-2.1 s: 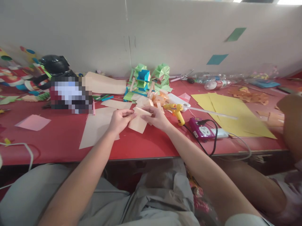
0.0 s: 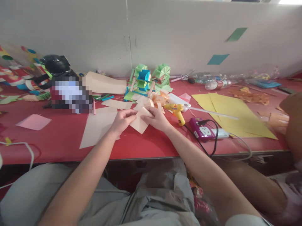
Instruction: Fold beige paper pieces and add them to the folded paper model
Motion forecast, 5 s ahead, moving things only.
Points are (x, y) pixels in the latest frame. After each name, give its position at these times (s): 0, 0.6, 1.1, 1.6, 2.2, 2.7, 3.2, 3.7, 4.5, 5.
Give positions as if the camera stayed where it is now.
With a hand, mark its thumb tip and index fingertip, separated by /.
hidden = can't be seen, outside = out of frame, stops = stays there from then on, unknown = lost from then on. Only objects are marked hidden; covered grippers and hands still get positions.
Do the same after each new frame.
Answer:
left hand: (139, 115)/(139, 113) (143, 117)/(141, 117) (144, 119)/(142, 119) (143, 117)/(140, 118) (140, 116)/(136, 117) (136, 113)/(132, 113) (137, 113)/(135, 113) (137, 113)/(136, 109) (135, 112)/(135, 110) (138, 113)/(133, 110)
right hand: (141, 116)/(141, 113) (142, 111)/(144, 116) (143, 111)/(145, 116) (143, 110)/(144, 114) (143, 112)/(145, 115) (144, 111)/(146, 115) (143, 117)/(143, 115) (140, 121)/(142, 115) (144, 112)/(143, 114) (144, 114)/(145, 113)

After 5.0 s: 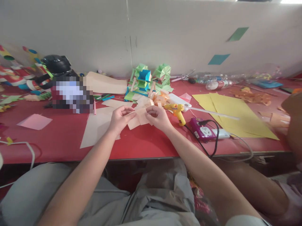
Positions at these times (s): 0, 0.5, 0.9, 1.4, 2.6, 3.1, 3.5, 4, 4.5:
left hand: (138, 113)/(134, 110) (141, 114)/(139, 114) (141, 114)/(141, 117) (137, 110)/(138, 113) (141, 113)/(138, 110) (142, 114)/(138, 111) (142, 114)/(139, 111) (141, 113)/(139, 113) (138, 112)/(136, 114)
right hand: (144, 114)/(145, 113) (142, 115)/(150, 119) (142, 116)/(143, 118) (143, 119)/(137, 114) (143, 111)/(144, 114) (145, 111)/(144, 114) (145, 111)/(145, 115) (142, 112)/(142, 115) (141, 114)/(143, 118)

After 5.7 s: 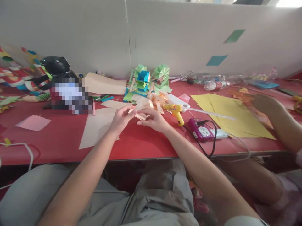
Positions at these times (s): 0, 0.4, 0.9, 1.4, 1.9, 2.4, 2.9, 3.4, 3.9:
left hand: (137, 111)/(136, 109) (137, 117)/(138, 111) (141, 117)/(135, 102) (140, 120)/(139, 110) (142, 119)/(138, 112) (140, 119)/(139, 110) (139, 118)/(138, 109) (138, 116)/(135, 109) (139, 116)/(140, 112)
right hand: (138, 123)/(136, 114) (144, 110)/(140, 113) (144, 110)/(144, 103) (143, 111)/(143, 113) (145, 110)/(148, 109) (145, 111)/(146, 107) (145, 111)/(146, 110) (142, 113)/(140, 113) (141, 115)/(138, 115)

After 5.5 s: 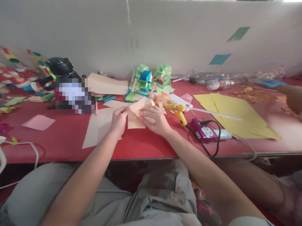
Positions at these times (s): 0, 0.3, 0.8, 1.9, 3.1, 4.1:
small creased beige paper piece: (136, 115) (140, 116) (144, 118) (142, 112) (144, 118) (143, 118)
right hand: (143, 117)/(141, 117) (144, 113)/(144, 110) (147, 113)/(141, 107) (141, 117)/(143, 119) (144, 114)/(143, 115) (143, 116)/(138, 115)

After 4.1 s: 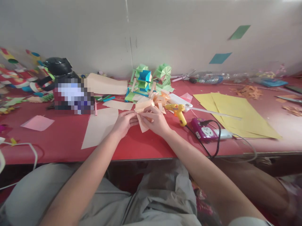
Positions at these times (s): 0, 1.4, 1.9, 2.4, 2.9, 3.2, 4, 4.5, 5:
small creased beige paper piece: (143, 118) (141, 116) (140, 113) (142, 117) (141, 117) (140, 118) (140, 118) (138, 116) (138, 112)
left hand: (138, 112)/(138, 112) (137, 110)/(137, 110) (134, 108)/(133, 110) (139, 112)/(139, 112) (137, 110)/(136, 113) (140, 112)/(137, 110) (140, 113)/(136, 109) (137, 110)/(132, 108) (135, 111)/(134, 108)
right hand: (142, 116)/(137, 115) (141, 114)/(141, 112) (143, 113)/(145, 115) (141, 114)/(143, 116) (141, 116)/(143, 120) (141, 115)/(143, 118) (141, 115)/(143, 119) (142, 114)/(146, 120) (144, 111)/(146, 116)

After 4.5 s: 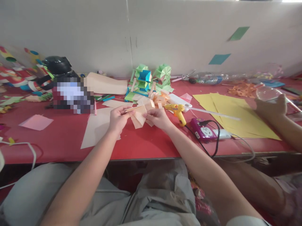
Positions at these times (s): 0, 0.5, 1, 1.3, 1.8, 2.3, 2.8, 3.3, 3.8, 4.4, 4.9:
small creased beige paper piece: (138, 116) (138, 112) (142, 113) (140, 113) (140, 115) (138, 118) (136, 119) (143, 122) (143, 119) stops
left hand: (137, 110)/(132, 108) (135, 111)/(134, 107) (135, 114)/(137, 109) (140, 113)/(137, 108) (139, 112)/(139, 112) (138, 112)/(137, 112) (134, 106)/(139, 112) (146, 117)/(143, 110) (144, 113)/(143, 112) (143, 116)/(144, 112) (144, 114)/(144, 113)
right hand: (142, 114)/(146, 120) (144, 111)/(146, 116) (149, 107)/(150, 106) (145, 111)/(146, 106) (144, 112)/(144, 112) (144, 113)/(142, 111) (147, 115)/(140, 113) (142, 114)/(144, 115) (147, 109)/(148, 112) (145, 111)/(148, 114) (145, 111)/(147, 113)

